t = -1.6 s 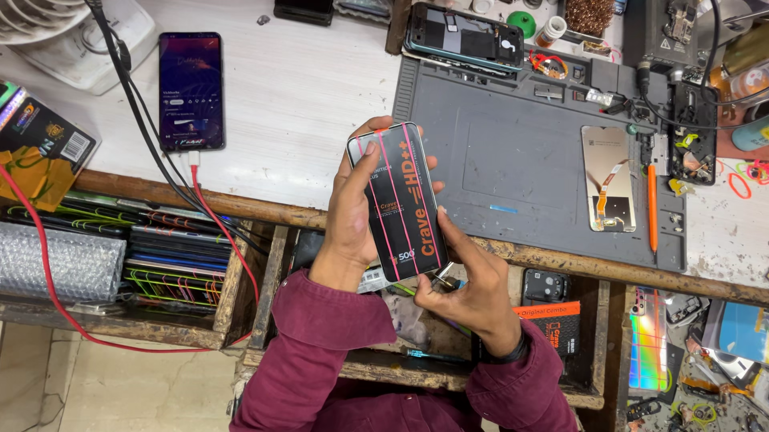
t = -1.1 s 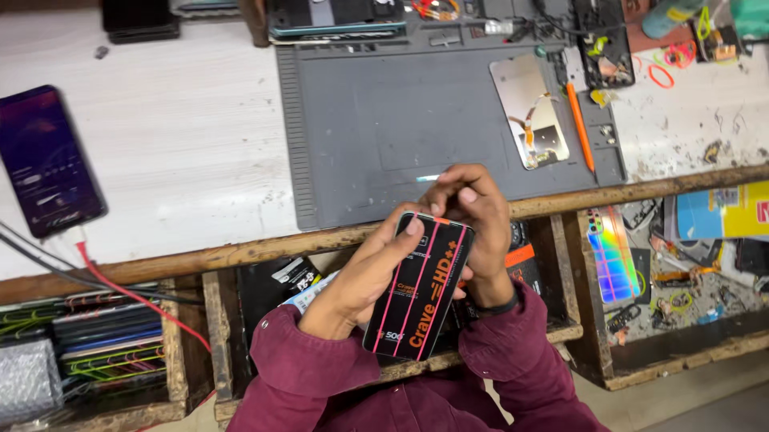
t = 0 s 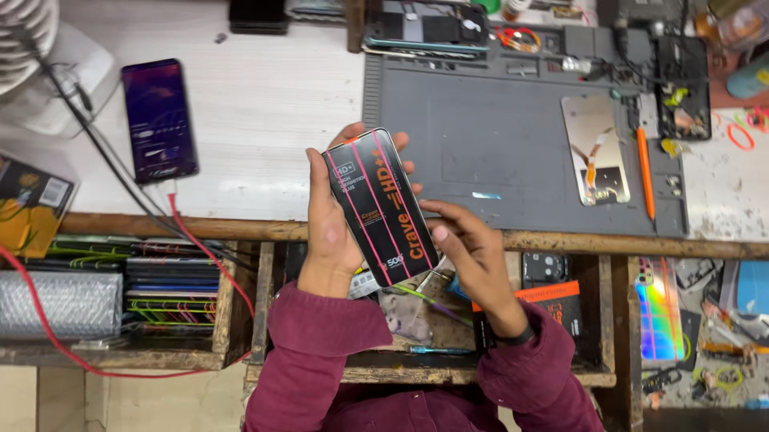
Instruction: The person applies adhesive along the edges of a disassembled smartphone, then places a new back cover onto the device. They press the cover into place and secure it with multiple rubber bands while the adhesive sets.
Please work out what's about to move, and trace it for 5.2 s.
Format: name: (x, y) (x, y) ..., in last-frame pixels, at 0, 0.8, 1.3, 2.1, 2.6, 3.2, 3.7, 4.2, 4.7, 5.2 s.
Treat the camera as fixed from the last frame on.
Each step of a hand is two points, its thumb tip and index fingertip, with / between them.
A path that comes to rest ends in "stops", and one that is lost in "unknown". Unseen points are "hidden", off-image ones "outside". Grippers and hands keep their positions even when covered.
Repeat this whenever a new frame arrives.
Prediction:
light green smartphone: (381, 206) (392, 218) (401, 226) (397, 226) (398, 226) (408, 231) stops
left hand: (305, 152)/(362, 128) (328, 157)/(389, 143) (350, 165)/(412, 155) (339, 162)/(408, 156) (340, 164)/(409, 157) (350, 169)/(422, 163) (345, 165)/(416, 161) (340, 161)/(410, 155) (344, 166)/(416, 160) (346, 162)/(416, 160)
right hand: (440, 228)/(428, 202) (445, 225)/(430, 201) (439, 221)/(413, 208) (413, 242)/(396, 207) (407, 250)/(398, 211) (426, 230)/(406, 211) (428, 232)/(404, 209) (416, 247)/(399, 212) (413, 236)/(399, 212) (442, 213)/(409, 209)

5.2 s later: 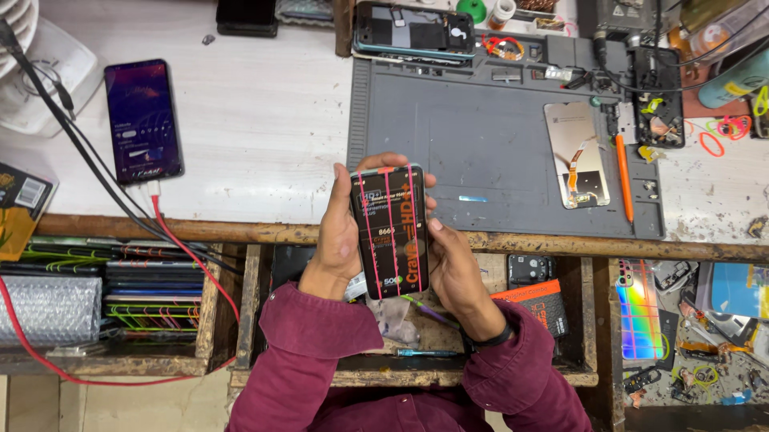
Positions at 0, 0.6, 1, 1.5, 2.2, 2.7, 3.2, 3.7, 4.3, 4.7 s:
light green smartphone: (390, 232) (390, 235) (391, 234) (391, 239) (434, 219) (464, 243) (431, 213) (421, 207) (428, 214) (490, 314)
orange rubber band: (710, 144) (710, 144) (710, 144) (710, 144) (734, 150) (581, 133) (487, 185) (553, 248) (519, 223) (472, 252)
left hand: (334, 165)/(403, 163) (333, 161)/(400, 164) (337, 160)/(403, 164) (311, 172)/(408, 165) (445, 243)/(453, 203) (467, 252)/(454, 181) (434, 215)/(414, 144) (422, 204)/(423, 178) (430, 215)/(428, 189) (467, 328)/(481, 295)
right hand: (429, 216)/(396, 211) (431, 220)/(407, 225) (432, 222)/(410, 225) (450, 249)/(446, 219) (734, 141)/(755, 141) (601, 137)/(593, 134) (499, 204)/(495, 203) (742, 333)/(725, 344) (646, 237)/(588, 170) (463, 245)/(445, 182)

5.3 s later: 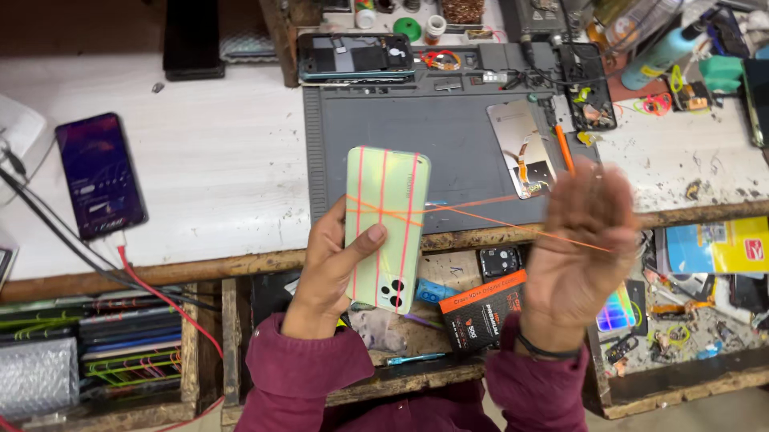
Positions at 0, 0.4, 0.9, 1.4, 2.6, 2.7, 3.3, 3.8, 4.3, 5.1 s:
light green smartphone: (386, 228) (449, 305) (413, 253) (444, 294) (462, 257) (435, 237) (415, 231) (440, 262) (434, 259) (399, 225)
orange rubber band: (451, 211) (459, 268) (462, 231) (466, 282) (463, 283) (450, 273) (433, 258) (419, 283) (399, 281) (398, 264)
orange rubber band: (656, 104) (656, 104) (656, 104) (656, 104) (656, 104) (656, 104) (683, 101) (572, 123) (458, 219) (523, 204)
left hand: (380, 231)/(383, 196) (434, 318)/(441, 271) (413, 251)/(418, 206) (428, 313)/(444, 268) (428, 274)/(438, 236) (416, 267)/(422, 221) (407, 256)/(407, 200) (434, 269)/(426, 218) (431, 265)/(428, 201) (393, 223)/(371, 206)
right hand: (632, 241)/(609, 197) (448, 275)/(420, 229) (551, 270)/(557, 288) (485, 297)/(465, 251) (643, 125)/(641, 116) (679, 104)/(691, 89) (691, 101)/(686, 100) (591, 143)/(593, 120) (498, 234)/(488, 226) (684, 211)/(693, 177)

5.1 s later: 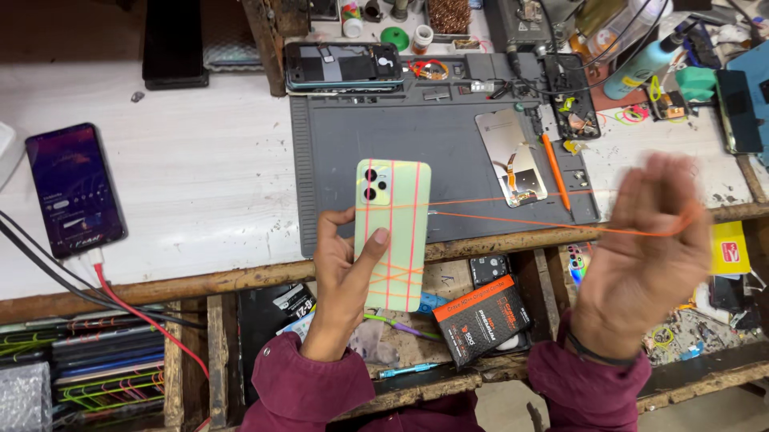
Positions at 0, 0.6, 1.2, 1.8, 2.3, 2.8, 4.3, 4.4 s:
light green smartphone: (390, 234) (468, 299) (398, 243) (425, 298) (429, 287) (425, 300) (439, 211) (427, 223)
orange rubber band: (392, 277) (392, 286) (391, 296) (393, 340) (402, 322) hidden (440, 255) (431, 258)
orange rubber band: (517, 212) (455, 253) (465, 214) (466, 279) (481, 265) (433, 287) (449, 179) (433, 190)
left hand: (385, 232)/(362, 215) (447, 312)/(450, 284) (384, 245)/(366, 211) (415, 298)/(416, 253) (414, 298)/(419, 257) (411, 313)/(418, 282) (406, 251)/(387, 200) (387, 230)/(372, 182)
right hand: (674, 217)/(680, 183) (440, 251)/(411, 204) (605, 260)/(590, 207) (510, 318)/(499, 320) (493, 274)/(485, 212) (459, 305)/(454, 279) (460, 243)/(416, 199) (466, 223)/(400, 210)

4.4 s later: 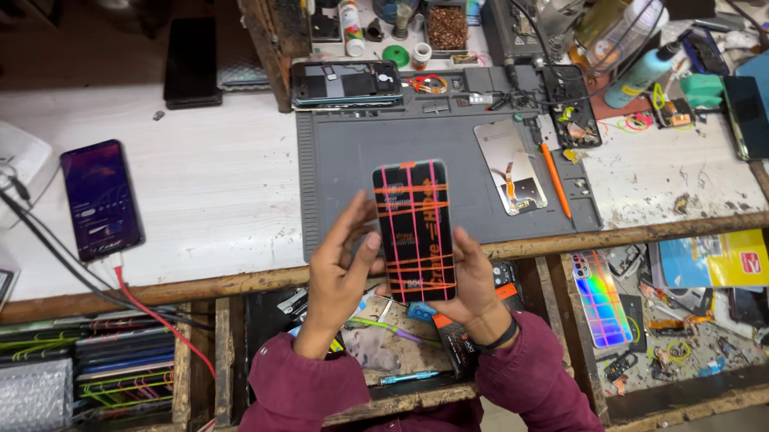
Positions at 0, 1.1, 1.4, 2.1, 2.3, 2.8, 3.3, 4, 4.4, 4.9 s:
light green smartphone: (415, 232) (387, 247) (399, 258) (416, 255) (415, 262) (412, 263) (402, 263) (393, 255) (394, 253) (399, 258)
orange rubber band: (419, 264) (389, 280) (401, 294) (417, 295) (421, 299) (414, 300) (409, 301) (392, 292) stops
orange rubber band: (411, 198) (386, 219) (399, 229) (417, 222) (409, 228) (407, 227) (397, 229) (397, 221) (397, 222) (404, 228)
left hand: (377, 238)/(364, 195) (375, 240)/(348, 217) (386, 247)/(362, 238) (375, 243)/(373, 231) (370, 249)/(367, 239) (370, 247)/(362, 237) (398, 254)/(358, 208) (380, 242)/(357, 219) (378, 239)/(359, 229) (387, 243)/(367, 210)
right hand: (450, 230)/(391, 221) (423, 240)/(418, 217) (420, 242)/(436, 221) (442, 236)/(454, 213) (436, 240)/(443, 216) (431, 242)/(443, 216) (426, 244)/(434, 211) (422, 241)/(425, 211) (422, 240)/(425, 208) (445, 226)/(431, 218)

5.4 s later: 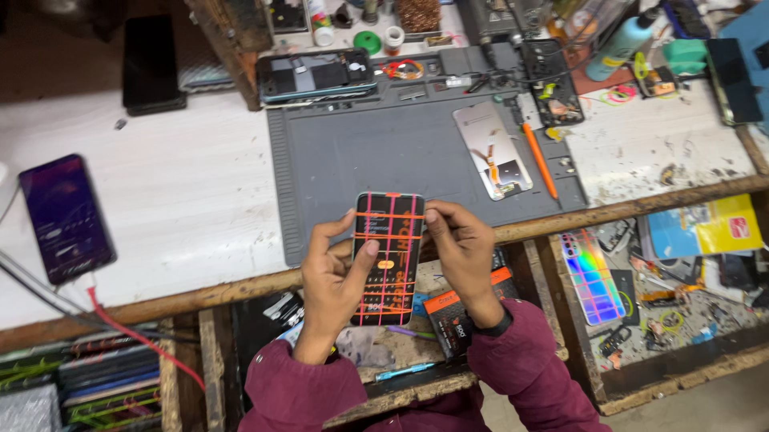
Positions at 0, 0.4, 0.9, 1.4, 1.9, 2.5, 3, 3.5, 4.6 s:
light green smartphone: (386, 258) (387, 260) (371, 248) (326, 240) (321, 234) (340, 249) (343, 256) (360, 250) (392, 230)
orange rubber band: (383, 296) (384, 298) (373, 288) (339, 274) (343, 265) (370, 272) (373, 275) (366, 289) (397, 270)
orange rubber band: (389, 226) (391, 227) (371, 215) (315, 205) (301, 208) (318, 235) (320, 242) (355, 217) (387, 194)
left hand: (371, 244)/(354, 216) (371, 244)/(351, 229) (353, 236)/(331, 214) (278, 221)/(328, 193) (266, 237)/(309, 186) (306, 272)/(329, 210) (320, 286)/(338, 219) (317, 235)/(353, 211) (359, 258)/(366, 225)
right hand: (430, 213)/(420, 205) (429, 219)/(428, 198) (430, 219)/(427, 192) (382, 253)/(375, 243) (354, 304)/(366, 227) (354, 301)/(381, 228) (368, 305)/(384, 229) (376, 266)/(365, 245) (419, 223)/(390, 217)

